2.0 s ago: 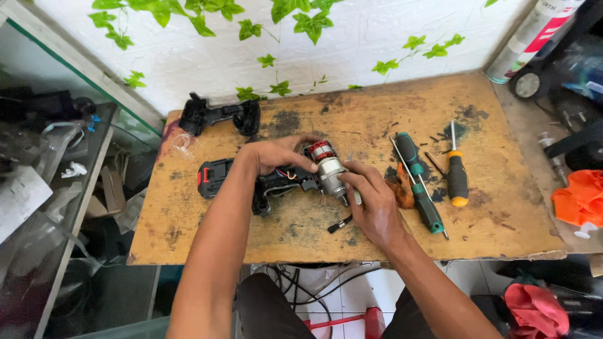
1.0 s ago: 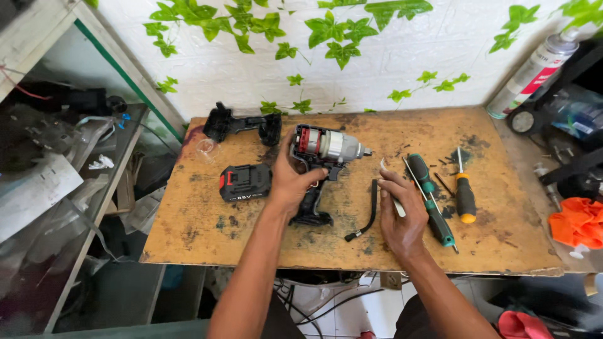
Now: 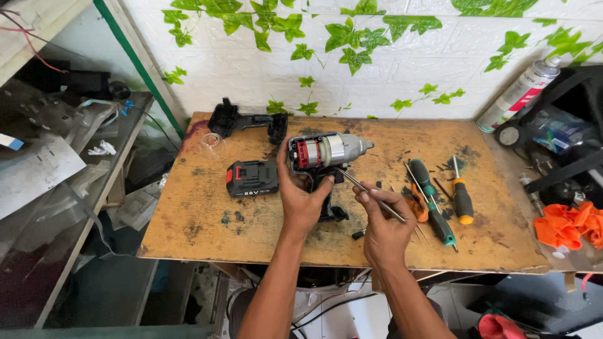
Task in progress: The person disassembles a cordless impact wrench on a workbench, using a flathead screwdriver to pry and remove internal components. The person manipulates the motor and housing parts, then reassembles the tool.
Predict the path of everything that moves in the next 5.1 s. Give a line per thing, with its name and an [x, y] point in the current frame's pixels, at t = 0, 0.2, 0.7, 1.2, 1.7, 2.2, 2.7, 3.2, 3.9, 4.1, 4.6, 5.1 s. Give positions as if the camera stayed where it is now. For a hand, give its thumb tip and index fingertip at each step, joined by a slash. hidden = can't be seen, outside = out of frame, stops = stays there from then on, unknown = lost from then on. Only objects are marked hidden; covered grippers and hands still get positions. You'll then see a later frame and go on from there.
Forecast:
left hand: [329, 175]/[285, 137] [329, 176]/[284, 137] [326, 174]/[281, 138] [326, 176]/[279, 139] [313, 172]/[279, 142] [312, 170]/[281, 144] [319, 174]/[283, 144] stops

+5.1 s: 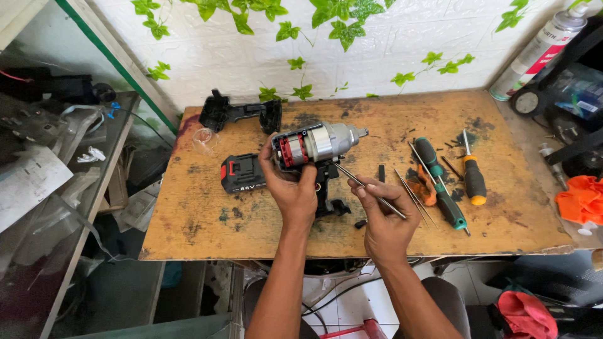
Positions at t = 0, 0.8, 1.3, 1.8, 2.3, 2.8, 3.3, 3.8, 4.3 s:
curved-tip metal tweezers: [370, 191] [373, 190] [370, 190] [371, 189] [369, 191] [370, 186] [376, 189] [383, 174] [363, 186]
right hand: [358, 190]/[367, 192] [359, 189]/[369, 191] [359, 188]/[369, 189] [361, 187]/[369, 187] [359, 191]/[368, 193] [355, 187]/[367, 189] [360, 187]/[366, 191] [358, 176]/[365, 178] [356, 190]/[359, 195]

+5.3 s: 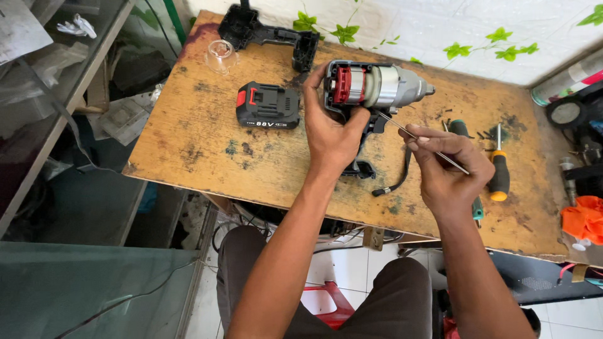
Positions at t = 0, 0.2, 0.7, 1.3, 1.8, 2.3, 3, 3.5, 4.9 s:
curved-tip metal tweezers: [425, 144] [432, 149] [432, 151] [434, 156] [423, 150] [434, 156] [442, 154] [492, 157] [429, 136]
right hand: [417, 141]/[421, 150] [421, 147]/[423, 149] [416, 145]/[421, 148] [417, 149]/[424, 154] [403, 143]/[412, 150] [413, 149]/[424, 157] [425, 149]/[428, 153] [481, 152]/[500, 146] [397, 123]/[391, 120]

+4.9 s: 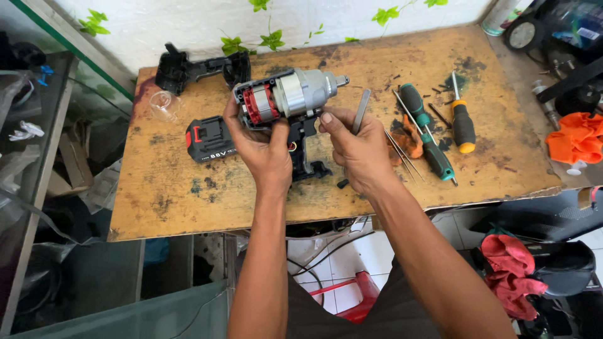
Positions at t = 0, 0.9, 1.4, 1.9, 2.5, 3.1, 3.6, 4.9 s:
opened cordless impact wrench with exposed motor and wiring: [285, 105] [283, 106] [283, 105] [283, 109] [270, 111] [233, 129] [234, 147] [236, 148]
curved-tip metal tweezers: [358, 121] [337, 139] [328, 141] [324, 141] [337, 130] [340, 145] [342, 157] [342, 157]
left hand: [281, 119]/[237, 94] [261, 132]/[226, 93] [262, 130]/[228, 93] [295, 134]/[238, 89] [289, 127]/[245, 104] [260, 127]/[208, 139] [258, 143]/[223, 160] [262, 151]/[230, 161]
right hand: [324, 119]/[321, 116] [303, 135]/[310, 128] [297, 141]/[315, 124] [291, 141]/[306, 126] [301, 135]/[308, 116] [341, 145]/[332, 131] [296, 208]/[318, 189] [310, 227]/[285, 215]

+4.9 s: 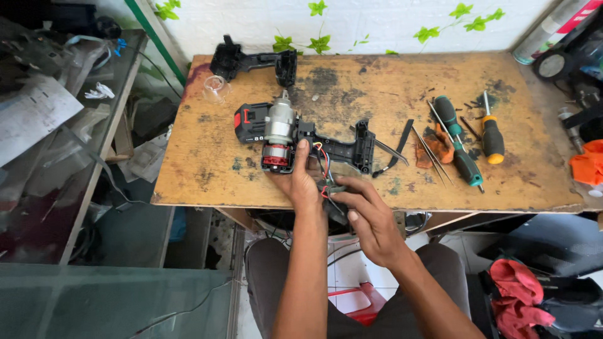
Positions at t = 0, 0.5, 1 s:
right hand: [355, 209]/[331, 197] [342, 200]/[335, 182] [346, 196]/[344, 166]

